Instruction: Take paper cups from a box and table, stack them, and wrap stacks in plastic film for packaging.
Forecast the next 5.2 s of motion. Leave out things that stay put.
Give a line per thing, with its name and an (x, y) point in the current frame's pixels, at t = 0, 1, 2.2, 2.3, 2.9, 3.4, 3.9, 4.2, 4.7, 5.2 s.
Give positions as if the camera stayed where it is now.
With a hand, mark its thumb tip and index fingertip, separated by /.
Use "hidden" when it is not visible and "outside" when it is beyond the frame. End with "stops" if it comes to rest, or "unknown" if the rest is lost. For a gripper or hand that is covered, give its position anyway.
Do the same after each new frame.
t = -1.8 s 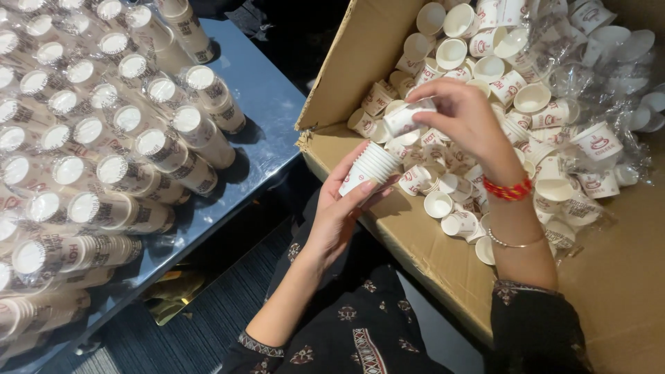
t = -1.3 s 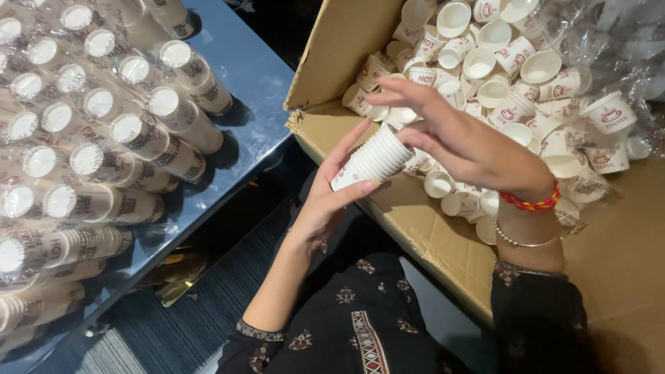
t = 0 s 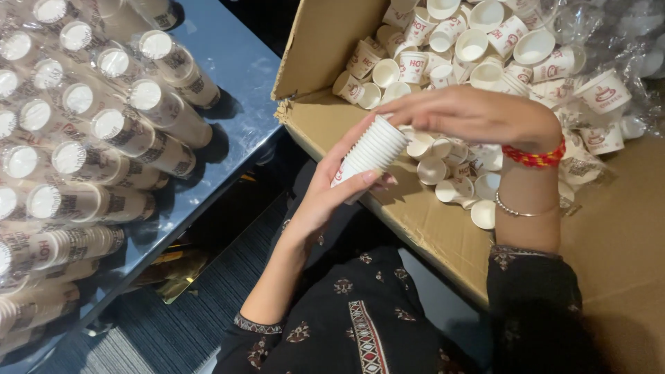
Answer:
stack of white paper cups: (370, 154) (372, 154) (375, 153) (375, 154) (377, 155) (378, 156) stops
white paper cup with red print: hidden hidden (422, 135) (421, 119) (412, 114) (409, 123) hidden hidden hidden hidden
left hand: (374, 175)/(370, 115) (375, 181)/(377, 118) (382, 179)/(374, 118) (382, 179)/(375, 119) (385, 182)/(378, 121) stops
right hand: (415, 123)/(394, 126) (392, 124)/(366, 71) (423, 117)/(419, 116) (425, 111)/(423, 104) (419, 89)/(413, 84) (427, 103)/(428, 95) (437, 117)/(426, 109) (417, 85)/(413, 81) (399, 110)/(394, 119) (435, 60)/(432, 61)

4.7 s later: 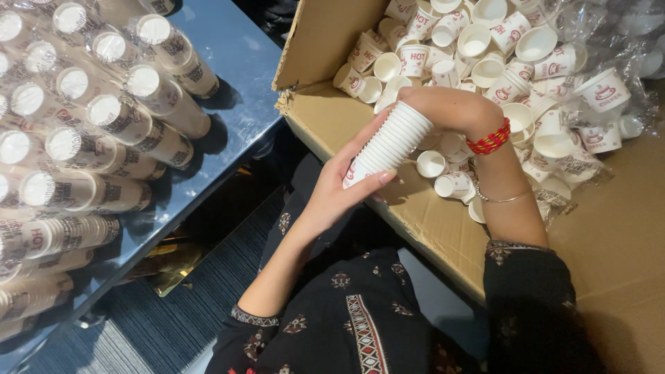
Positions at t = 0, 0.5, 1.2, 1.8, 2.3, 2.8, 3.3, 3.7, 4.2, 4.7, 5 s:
stack of white paper cups: (388, 144) (388, 149) (394, 144) (356, 148) (280, 167) (287, 169) (268, 174) (206, 154) (205, 145) (218, 153) (217, 151)
white paper cup with red print: hidden (434, 35) (427, 108) hidden hidden hidden hidden hidden hidden hidden hidden
white paper cup with red print: hidden hidden hidden hidden hidden (420, 44) (397, 50) (406, 46) (209, 125) (191, 144) (189, 143)
left hand: (390, 178)/(386, 116) (391, 180)/(385, 117) (391, 179)/(386, 120) (360, 214)/(333, 122) (245, 169)/(282, 141) (286, 159)/(307, 144) (281, 165)/(290, 147) (234, 132)/(209, 131) (238, 130)/(210, 126) (245, 135)/(206, 123) (246, 136)/(207, 123)
right hand: (403, 104)/(398, 113) (443, 52)/(439, 53) (455, 114)/(428, 93) (398, 118)/(374, 97) (367, 126)/(359, 113) (437, 44)/(423, 17) (418, 59)/(406, 24) (395, 69)/(408, 28) (228, 141)/(192, 99) (202, 151)/(166, 122) (202, 152)/(167, 125)

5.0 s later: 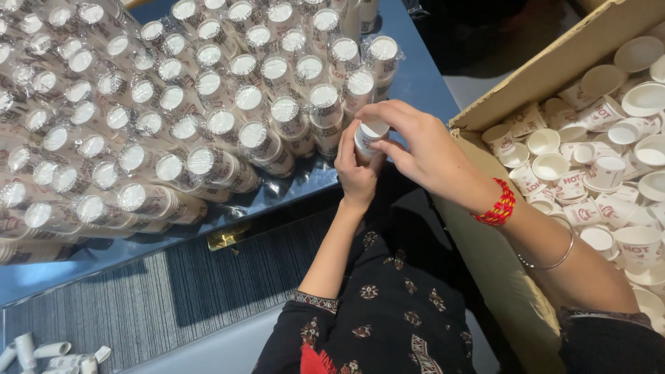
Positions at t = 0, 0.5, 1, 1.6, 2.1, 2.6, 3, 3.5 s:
stack of white paper cups: (367, 148) (370, 146) (370, 134) (408, 144) stops
white paper cup with red print: (371, 134) (376, 133) (614, 120) hidden hidden hidden hidden hidden
clear plastic sleeve: hidden hidden hidden hidden hidden (587, 162) (427, 250) (420, 104)
left hand: (386, 144)/(360, 120) (388, 144)/(364, 120) (384, 145)/(356, 119) (387, 186)/(351, 161) (410, 255)/(404, 236) (413, 221)/(424, 212) (371, 176)/(361, 155) (376, 142)/(372, 131)
right hand: (376, 146)/(362, 112) (382, 144)/(369, 111) (587, 151)/(612, 98) outside outside outside/(642, 180) (374, 139)/(371, 135) (423, 119)/(419, 118)

